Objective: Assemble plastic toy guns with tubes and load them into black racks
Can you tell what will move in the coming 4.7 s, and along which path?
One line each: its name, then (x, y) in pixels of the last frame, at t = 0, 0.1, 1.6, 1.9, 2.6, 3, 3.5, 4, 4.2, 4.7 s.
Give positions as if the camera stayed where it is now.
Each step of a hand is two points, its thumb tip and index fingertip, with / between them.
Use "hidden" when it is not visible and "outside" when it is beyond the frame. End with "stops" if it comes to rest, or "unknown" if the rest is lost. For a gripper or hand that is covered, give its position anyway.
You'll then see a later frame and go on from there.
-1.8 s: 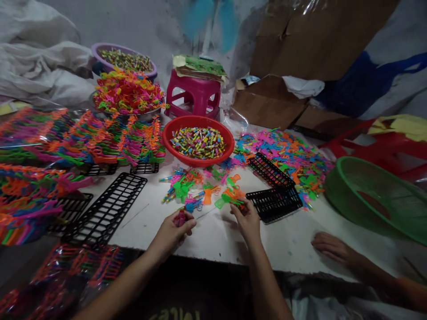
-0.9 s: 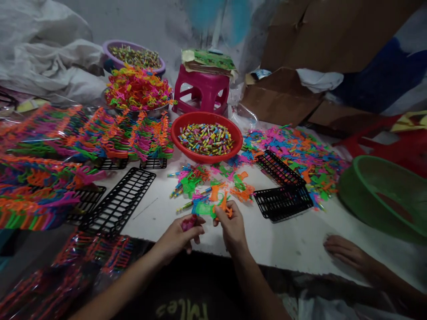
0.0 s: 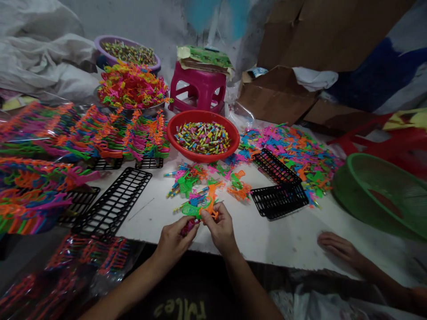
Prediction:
orange plastic toy gun: (212, 212) (212, 211) (205, 213) (199, 208) (206, 209) (203, 209) (203, 213) (205, 207) (204, 206) (204, 210)
few small shiny tubes: (188, 228) (188, 227) hidden hidden (185, 221) (185, 225) (189, 222) (193, 219) (193, 219) hidden
left hand: (197, 226)/(197, 222) (196, 227)/(196, 222) (196, 208)/(196, 209) (192, 207)/(193, 206) (198, 216)/(198, 214) (198, 218)/(198, 225) (199, 221)/(199, 227) (198, 224)/(197, 211) (197, 224)/(197, 210) (195, 224)/(198, 215)
right hand: (203, 211)/(209, 216) (203, 212)/(210, 217) (225, 205)/(211, 214) (202, 211)/(198, 211) (210, 206)/(209, 215) (206, 209)/(207, 216) (208, 216)/(207, 223) (208, 207)/(210, 217) (207, 206)/(208, 216) (206, 210)/(210, 220)

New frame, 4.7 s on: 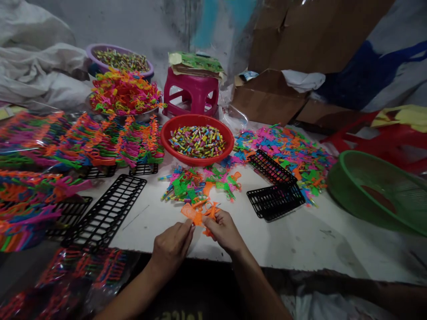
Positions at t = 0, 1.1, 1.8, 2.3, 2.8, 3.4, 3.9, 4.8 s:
orange plastic toy gun: (199, 215) (199, 219) (200, 224) (204, 230) (204, 226) (204, 224) (194, 219) (192, 221)
few small shiny tubes: hidden (176, 235) (175, 239) (176, 244) (177, 240) (177, 240) (178, 235) hidden
left hand: (190, 231)/(193, 221) (194, 227)/(194, 233) (192, 232)/(195, 228) (194, 238)/(199, 232) (195, 234)/(200, 232) (195, 233)/(200, 226) (192, 228)/(193, 237) (194, 232)/(193, 241)
right hand: (201, 216)/(206, 225) (202, 224)/(204, 220) (202, 236)/(206, 228) (202, 238)/(214, 226) (205, 237)/(214, 227) (211, 228)/(215, 226) (202, 215)/(205, 208) (202, 230)/(195, 218)

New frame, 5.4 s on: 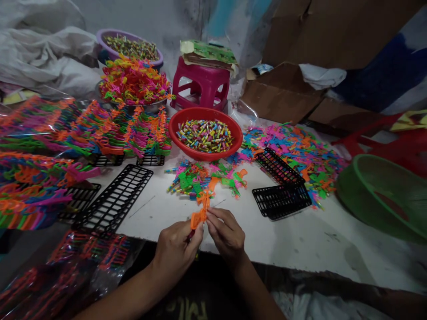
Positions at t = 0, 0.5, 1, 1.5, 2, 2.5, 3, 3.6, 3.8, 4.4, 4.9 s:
orange plastic toy gun: (201, 214) (201, 217) (210, 226) (204, 217) (207, 221) (208, 220) (207, 218) (201, 214) (200, 212) (188, 206) (200, 205)
few small shiny tubes: hidden hidden hidden (186, 238) hidden hidden hidden (186, 232) (184, 228) hidden hidden
left hand: (200, 225)/(198, 239) (202, 230)/(200, 242) (204, 236)/(206, 241) (199, 227)/(200, 238) (201, 232)/(201, 245) (204, 234)/(209, 229) (205, 231)/(204, 240) (198, 222)/(199, 235) (198, 219)/(199, 230) (183, 223)/(179, 216) (188, 225)/(190, 223)
right hand: (211, 225)/(206, 215) (210, 226)/(206, 218) (213, 223)/(208, 217) (215, 218)/(213, 216) (214, 222)/(211, 218) (216, 215)/(212, 216) (214, 210)/(212, 215) (204, 217)/(206, 210) (206, 214)/(204, 205) (225, 186)/(227, 185) (203, 199)/(204, 210)

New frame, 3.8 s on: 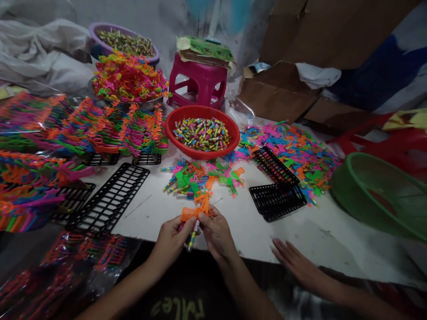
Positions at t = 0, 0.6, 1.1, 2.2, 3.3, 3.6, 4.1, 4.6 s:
orange plastic toy gun: (197, 212) (186, 205) (198, 204) (175, 192) stops
green and pink toy gun: (222, 180) (225, 180) hidden (214, 204) (203, 210) (202, 211) (202, 215) (199, 195)
few small shiny tubes: (182, 228) hidden hidden (179, 231) (185, 219) (189, 218) (189, 224) (191, 215)
left hand: (196, 218)/(197, 229) (180, 222)/(177, 216) (186, 224)/(187, 222) (190, 223)/(190, 210) (192, 227)/(191, 211) (194, 225)/(193, 214) (194, 229)/(194, 222) (196, 219)/(196, 213)
right hand: (204, 214)/(202, 205) (223, 185)/(225, 184) (201, 198)/(202, 209) (214, 206)/(215, 213) (202, 208)/(203, 209) (197, 210)/(194, 209) (197, 216)/(194, 218) (196, 191)/(197, 192)

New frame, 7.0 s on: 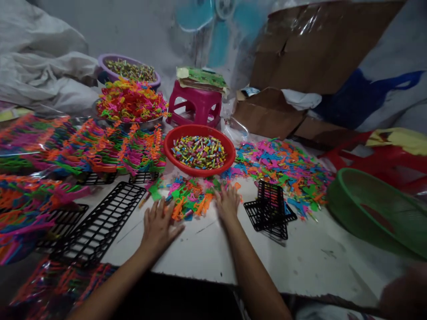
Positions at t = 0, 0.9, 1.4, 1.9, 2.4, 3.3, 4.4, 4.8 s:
handful of shiny colorful tubes: hidden hidden hidden (212, 150) (224, 182) (182, 238) (188, 264) (182, 247)
small pile of toy guns with tubes: (190, 196) (206, 201) (202, 197) (202, 197) (199, 200) stops
left hand: (179, 218)/(171, 199) (191, 210)/(188, 192) (185, 203)/(183, 187) (195, 208)/(188, 185) (184, 206)/(181, 192) (190, 238)/(190, 226) (189, 249)/(196, 253) (194, 253)/(195, 246)
right hand: (218, 193)/(222, 185) (250, 194)/(252, 191) (227, 169)/(224, 163) (206, 155)/(211, 146) (219, 180)/(223, 174) (193, 239)/(187, 232) (196, 269)/(189, 258) (211, 224)/(202, 213)

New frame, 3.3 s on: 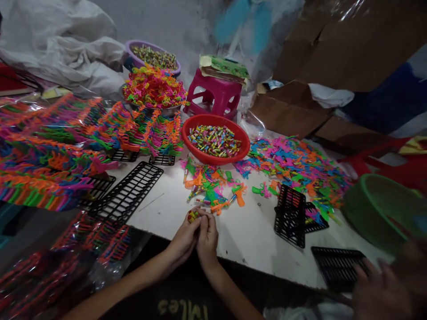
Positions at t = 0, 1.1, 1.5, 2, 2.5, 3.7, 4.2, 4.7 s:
green toy gun with pink barrel: (262, 190) (262, 190) (262, 190) (262, 190) (265, 196) (204, 229) (215, 209) (217, 214)
handful of shiny colorful tubes: (195, 215) (201, 235) (195, 222) (180, 209) (187, 214) (184, 213) (189, 217) (191, 220)
left hand: (203, 215)/(202, 207) (202, 223)/(207, 229) (206, 228)/(206, 223) (193, 216)/(191, 212) (200, 216)/(196, 211) (198, 218)/(196, 220) (204, 221)/(199, 213) (204, 223)/(203, 216)
right hand: (205, 217)/(200, 211) (208, 240)/(202, 231) (224, 206)/(215, 196) (252, 191)/(254, 185) (262, 192)/(264, 196) (198, 247)/(201, 217) (212, 208)/(203, 217) (214, 207)/(205, 215)

